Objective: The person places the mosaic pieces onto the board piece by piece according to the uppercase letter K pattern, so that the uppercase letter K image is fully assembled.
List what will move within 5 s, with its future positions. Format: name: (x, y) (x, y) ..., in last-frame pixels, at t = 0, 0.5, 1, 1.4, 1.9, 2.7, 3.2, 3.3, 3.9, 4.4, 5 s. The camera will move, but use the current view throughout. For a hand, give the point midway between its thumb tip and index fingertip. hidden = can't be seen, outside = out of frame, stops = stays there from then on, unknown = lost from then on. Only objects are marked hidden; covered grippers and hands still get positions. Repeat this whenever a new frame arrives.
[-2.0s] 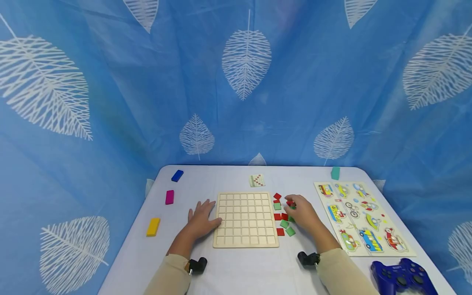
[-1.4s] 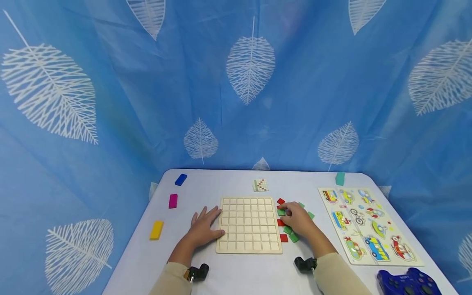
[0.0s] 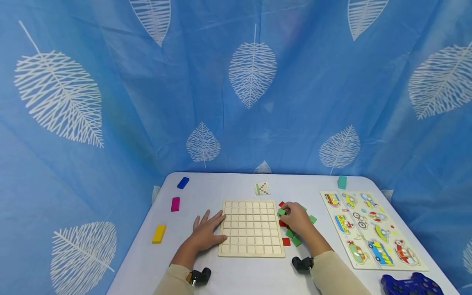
green square mosaic tile: (282, 212) (261, 206) (243, 201) (236, 201) stops
right hand: (283, 215) (263, 208) (245, 201) (237, 202) (236, 205) (237, 206) (239, 202) (242, 202) (277, 212) (294, 222) (292, 231)

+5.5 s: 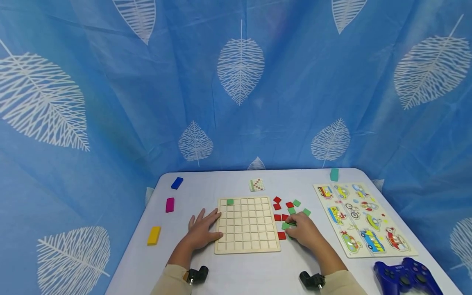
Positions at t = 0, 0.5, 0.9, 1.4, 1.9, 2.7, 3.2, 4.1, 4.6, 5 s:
green square mosaic tile: (285, 226) (285, 226) (285, 222) (268, 212) (244, 206) (231, 206) stops
right hand: (287, 229) (287, 230) (287, 226) (269, 215) (246, 208) (232, 208) (232, 209) (232, 209) (246, 211) (269, 220)

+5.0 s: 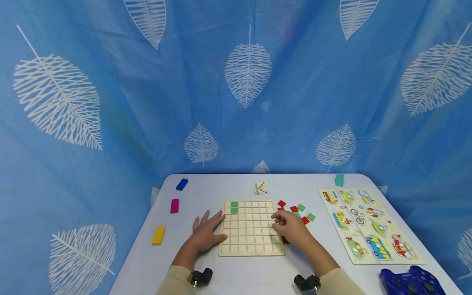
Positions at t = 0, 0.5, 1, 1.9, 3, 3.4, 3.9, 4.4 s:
green square mosaic tile: (297, 239) (297, 239) (297, 239) (298, 241) (257, 220) (243, 214) (236, 213) (234, 216)
right hand: (273, 223) (292, 237) (296, 241) (300, 244) (258, 222) (244, 217) (237, 215) (236, 217)

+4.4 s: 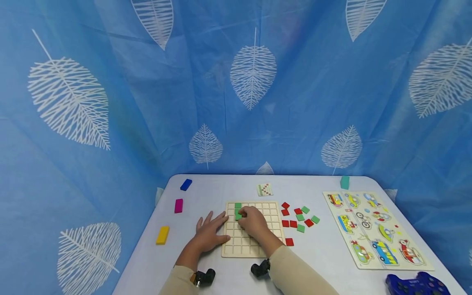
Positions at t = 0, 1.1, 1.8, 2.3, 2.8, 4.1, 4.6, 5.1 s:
green square mosaic tile: (301, 229) (301, 229) (301, 229) hidden hidden (302, 229) (286, 223) (263, 221)
right hand: (240, 218) (240, 221) (243, 220) (274, 219) (294, 224) (301, 233) (287, 226) (263, 224)

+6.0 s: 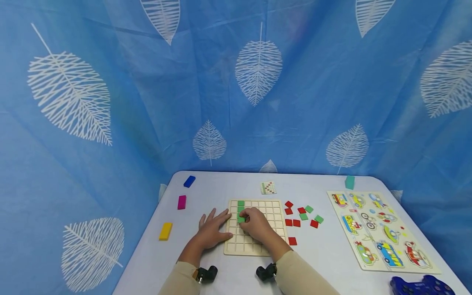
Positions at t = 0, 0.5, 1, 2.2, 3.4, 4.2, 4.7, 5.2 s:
green square mosaic tile: (303, 216) (303, 216) (303, 216) hidden (304, 216) (302, 215) (276, 216) (250, 222)
right hand: (241, 223) (241, 224) (240, 225) (287, 215) (306, 220) (304, 218) (277, 217) (251, 225)

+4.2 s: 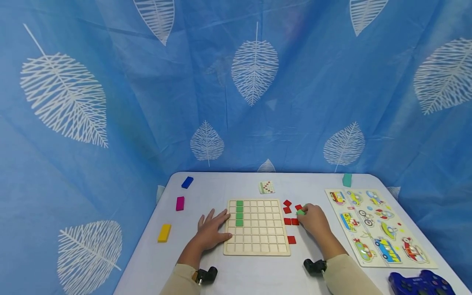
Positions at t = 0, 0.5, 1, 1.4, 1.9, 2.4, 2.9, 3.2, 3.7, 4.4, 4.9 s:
green square mosaic tile: (300, 213) (275, 215) (248, 221) (240, 228) stops
right hand: (302, 216) (276, 216) (250, 224) (242, 232) (241, 233) (241, 234) (251, 228) (275, 220) (310, 215) (318, 219) (317, 220)

